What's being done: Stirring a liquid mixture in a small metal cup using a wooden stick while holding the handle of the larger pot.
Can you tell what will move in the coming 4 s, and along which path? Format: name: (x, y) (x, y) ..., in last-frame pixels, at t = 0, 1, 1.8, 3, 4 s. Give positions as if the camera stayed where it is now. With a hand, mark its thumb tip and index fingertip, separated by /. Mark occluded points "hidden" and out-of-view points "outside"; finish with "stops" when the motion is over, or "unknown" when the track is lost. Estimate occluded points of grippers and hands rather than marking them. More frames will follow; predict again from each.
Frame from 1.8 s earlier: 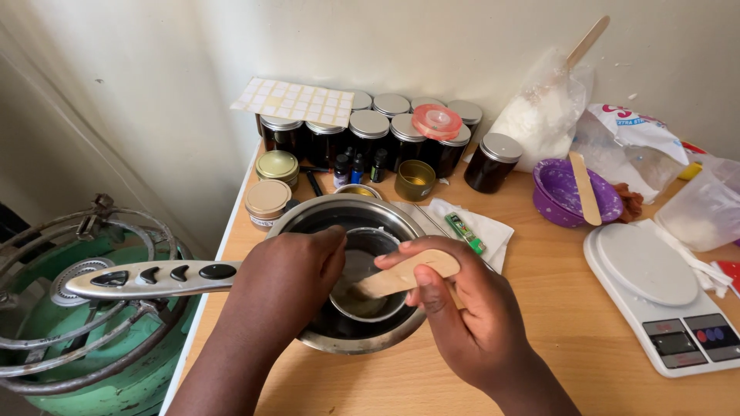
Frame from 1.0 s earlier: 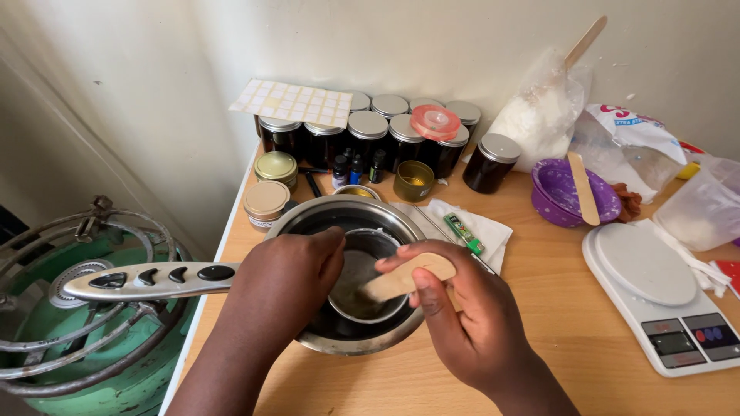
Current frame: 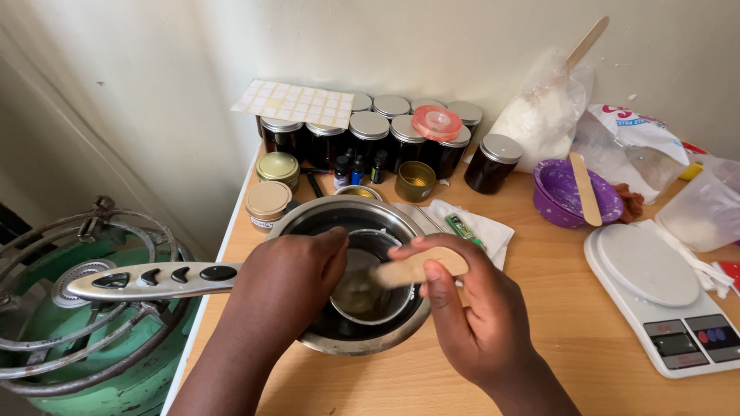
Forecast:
wooden stirring stick: (416, 267) (420, 265) (464, 260) (404, 228) (409, 223)
right hand: (435, 271)/(418, 242) (440, 269)/(422, 240) (506, 253)/(503, 229) (412, 213)/(400, 195) (414, 218)/(403, 206)

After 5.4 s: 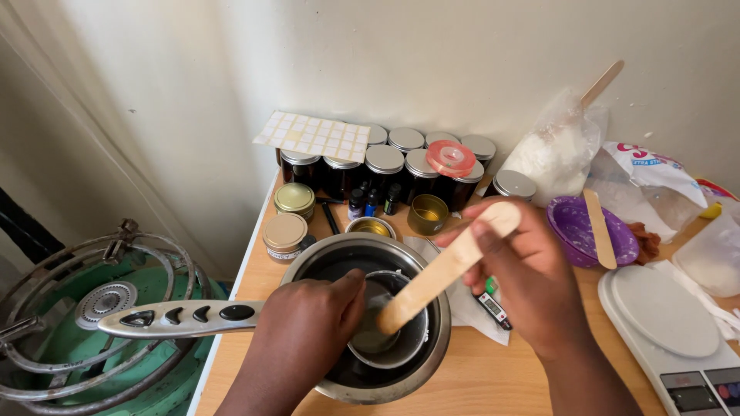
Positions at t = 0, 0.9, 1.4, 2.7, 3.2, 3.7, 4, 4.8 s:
wooden stirring stick: (449, 267) (500, 228) (440, 282) (415, 287) (416, 288) (406, 304) (403, 305) (408, 298)
right hand: (481, 229)/(470, 221) (567, 195)/(561, 196) (474, 261)/(447, 260) (432, 286)/(402, 279) (428, 282)/(404, 277) (418, 288)/(398, 288) (417, 286)/(396, 290) (426, 274)/(407, 278)

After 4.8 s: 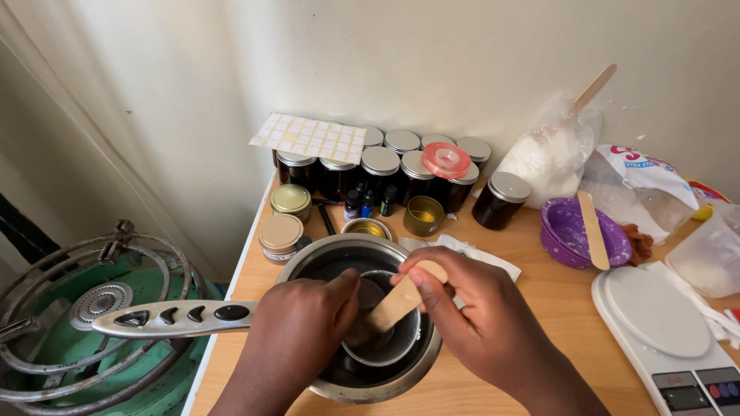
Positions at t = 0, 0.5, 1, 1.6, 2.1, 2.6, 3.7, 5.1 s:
wooden stirring stick: (402, 298) (429, 270) (427, 272) (399, 289) (416, 289) (407, 288) (410, 281) (410, 281)
right hand: (419, 274)/(400, 277) (452, 253)/(434, 245) (451, 259)/(432, 250) (424, 257)/(408, 258) (428, 265)/(412, 266) (424, 273)/(404, 273) outside unknown

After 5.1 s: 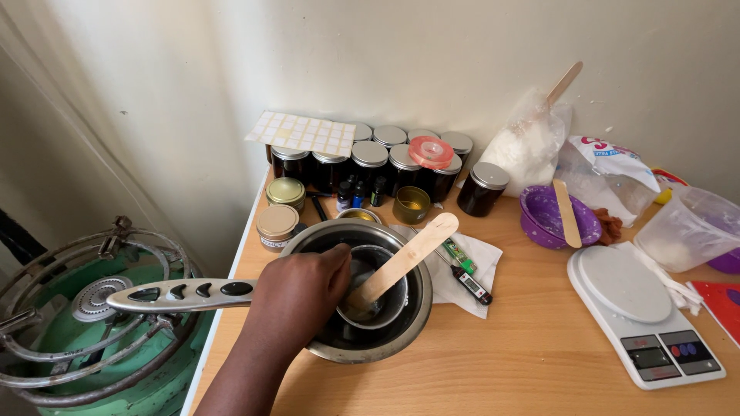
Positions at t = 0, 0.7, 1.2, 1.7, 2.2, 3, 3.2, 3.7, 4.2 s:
wooden stirring stick: (401, 261) (401, 261) (401, 261) (401, 261) (401, 261) (426, 274) (409, 280) (412, 291) (460, 288)
left hand: (342, 263)/(330, 276) (342, 262)/(328, 278) (341, 259)/(327, 275) (340, 259)/(327, 274) (340, 263)/(329, 273) (346, 265)/(334, 274) (349, 265)/(337, 273) (351, 264)/(343, 267) (347, 261)/(338, 267)

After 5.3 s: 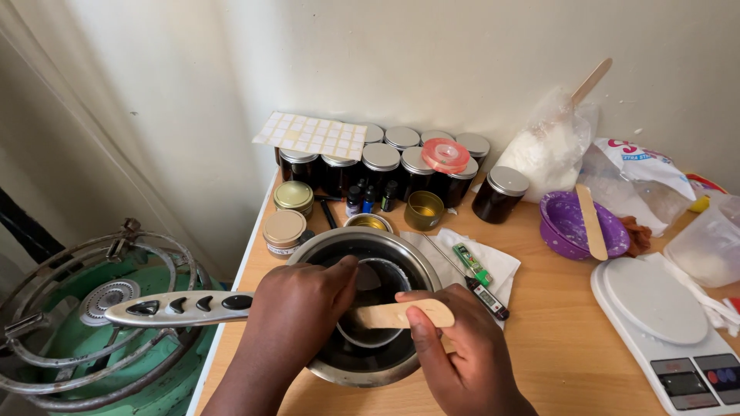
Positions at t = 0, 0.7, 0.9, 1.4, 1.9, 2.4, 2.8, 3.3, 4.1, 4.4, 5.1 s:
wooden stirring stick: (400, 314) (414, 309) (416, 308) (417, 307) (402, 320) (411, 317) (397, 325) (403, 321) (423, 308) (426, 305) (409, 317)
right hand: (422, 314)/(406, 299) (429, 311)/(415, 296) (436, 312)/(417, 297) (425, 316)/(411, 298) (416, 320)/(402, 306) (423, 323)/(407, 302) (413, 325)/(398, 311) (412, 332)/(396, 306) (433, 315)/(419, 295) (437, 313)/(424, 294) (433, 317)/(417, 299)

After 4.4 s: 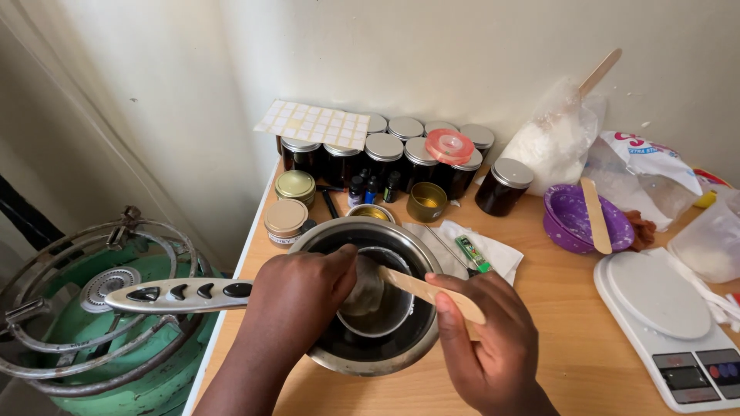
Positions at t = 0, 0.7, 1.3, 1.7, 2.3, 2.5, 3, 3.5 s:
wooden stirring stick: (430, 294) (413, 306) (424, 297) (432, 293) (431, 292) (433, 288) (427, 296) (419, 305)

